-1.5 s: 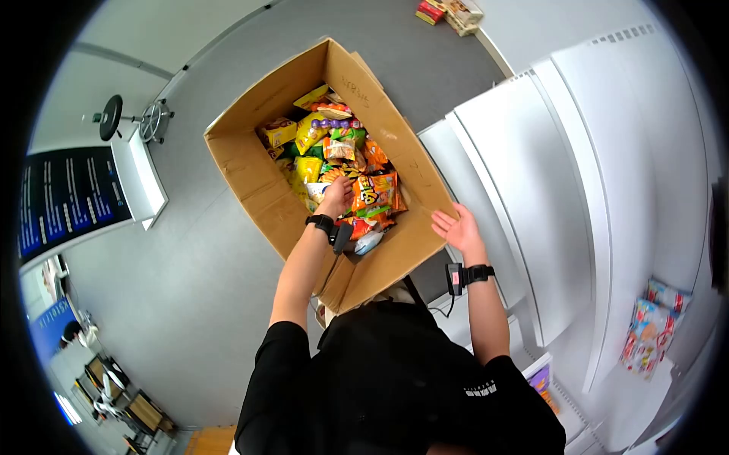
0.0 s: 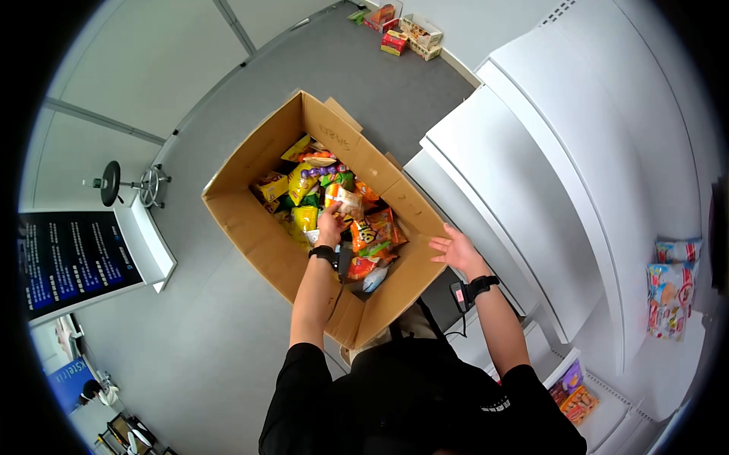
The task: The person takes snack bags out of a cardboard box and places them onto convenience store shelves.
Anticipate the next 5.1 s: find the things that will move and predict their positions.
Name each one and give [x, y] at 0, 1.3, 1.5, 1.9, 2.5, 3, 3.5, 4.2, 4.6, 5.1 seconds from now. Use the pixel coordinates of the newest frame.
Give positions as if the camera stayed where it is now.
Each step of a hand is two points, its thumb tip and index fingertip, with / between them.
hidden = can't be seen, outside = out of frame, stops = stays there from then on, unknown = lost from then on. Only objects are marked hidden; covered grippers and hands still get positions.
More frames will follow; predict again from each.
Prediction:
small orange and white snack packet: [344, 202] [461, 373] [467, 392] [472, 434] outside outside outside outside outside [385, 449]
left hand: [334, 207]/[340, 200] [450, 380]/[467, 367] [463, 406]/[478, 393] [474, 443]/[486, 432] outside outside outside outside outside outside/[387, 449]
right hand: [447, 223]/[443, 227] [484, 393]/[477, 374] [480, 410]/[476, 392] [470, 452]/[472, 432] outside outside outside outside outside outside/[384, 454]

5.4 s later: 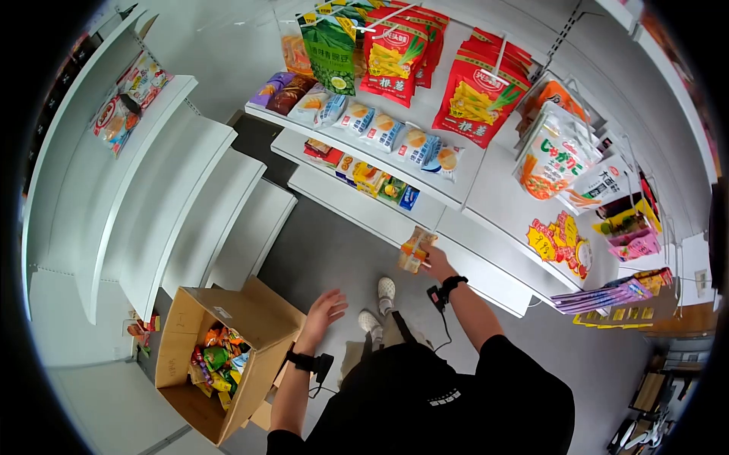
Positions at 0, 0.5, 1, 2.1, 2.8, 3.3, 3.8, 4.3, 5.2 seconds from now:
small orange and white snack packet: [416, 249] [429, 209] [429, 209] [429, 209] [429, 209] hidden hidden hidden hidden
left hand: [333, 298]/[339, 292] [334, 286]/[340, 280] [344, 309]/[349, 299] [293, 395]/[295, 387] [234, 373]/[239, 364] [213, 362]/[216, 354] [214, 362]/[217, 353] [206, 362]/[210, 354] [241, 346]/[248, 342]
right hand: [423, 242]/[421, 244] [434, 233]/[433, 224] [445, 267]/[438, 264] [408, 255]/[400, 259] [310, 248]/[306, 255] [244, 226]/[244, 234] [217, 226]/[219, 234] [167, 263]/[173, 267] [166, 307]/[173, 304]

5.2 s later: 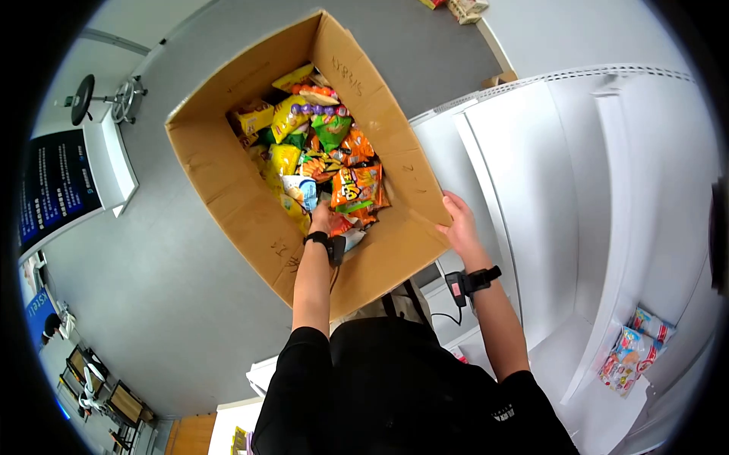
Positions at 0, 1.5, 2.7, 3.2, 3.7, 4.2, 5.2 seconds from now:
orange potato snack bag: [357, 187] [350, 187] [452, 333] [505, 380] [571, 392] [610, 385] [667, 293]
left hand: [329, 200]/[330, 202] [329, 207]/[338, 210] [442, 352]/[436, 357] [520, 398]/[518, 397] [550, 425]/[568, 401] [595, 416]/[607, 400] [662, 315]/[663, 305]
right hand: [448, 196]/[443, 192] [442, 211]/[446, 205] [465, 370]/[478, 315] [502, 400]/[511, 371] [559, 423]/[569, 406] [593, 421]/[605, 403] [602, 391]/[607, 379]

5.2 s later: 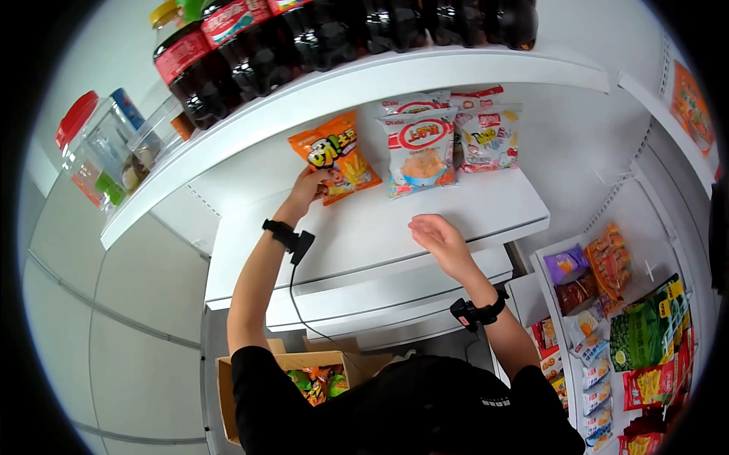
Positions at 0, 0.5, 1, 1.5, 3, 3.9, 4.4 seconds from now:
left hand: [332, 175]/[332, 172] [333, 167]/[335, 163] [331, 169]/[329, 168] [320, 195]/[325, 193] [275, 413]/[281, 409] [268, 436]/[273, 433] [299, 417]/[304, 418]
right hand: [418, 234]/[416, 221] [419, 234]/[414, 224] [421, 234]/[415, 225] [422, 237]/[414, 232] [420, 227]/[412, 226] [310, 359]/[319, 355] [319, 354]/[332, 351]

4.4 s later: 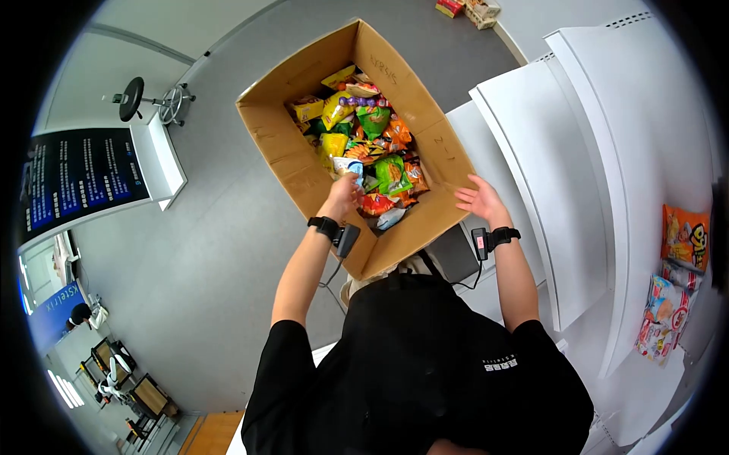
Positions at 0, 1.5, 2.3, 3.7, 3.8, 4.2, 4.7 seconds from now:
blue and white bread packet: [391, 218] [397, 190] [416, 206] [493, 339] [487, 356] [441, 413] [416, 430]
left hand: [356, 174]/[357, 178] [389, 198]/[396, 201] [387, 203]/[398, 206] [474, 324]/[473, 322] [471, 342]/[470, 338] [433, 410]/[432, 404] [409, 427]/[410, 421]
right hand: [473, 174]/[469, 178] [473, 172]/[471, 178] [464, 187]/[478, 177] [507, 343]/[504, 328] [500, 361]/[498, 347] [451, 420]/[453, 409] [407, 437]/[413, 423]

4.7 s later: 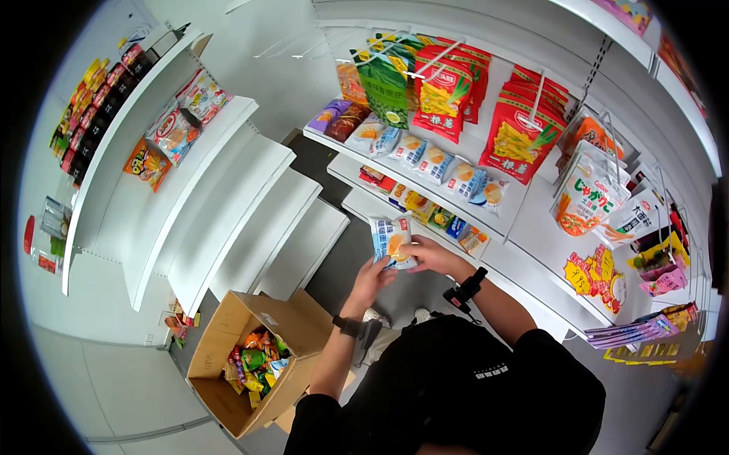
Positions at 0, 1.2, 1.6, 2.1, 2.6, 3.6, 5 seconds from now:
blue and white bread packet: [393, 242] [528, 209] [519, 209] [519, 210] [518, 210] [518, 210] hidden
left hand: [386, 258]/[392, 255] [435, 250]/[440, 250] [421, 251]/[426, 251] [412, 250]/[419, 250] [370, 260]/[379, 258] [245, 330]/[254, 324] [241, 375]/[246, 371]
right hand: [404, 248]/[401, 245] [533, 217]/[530, 217] [523, 214]/[521, 215] [529, 219]/[528, 227] [521, 226]/[514, 226] [333, 214]/[332, 217] [204, 313]/[213, 312]

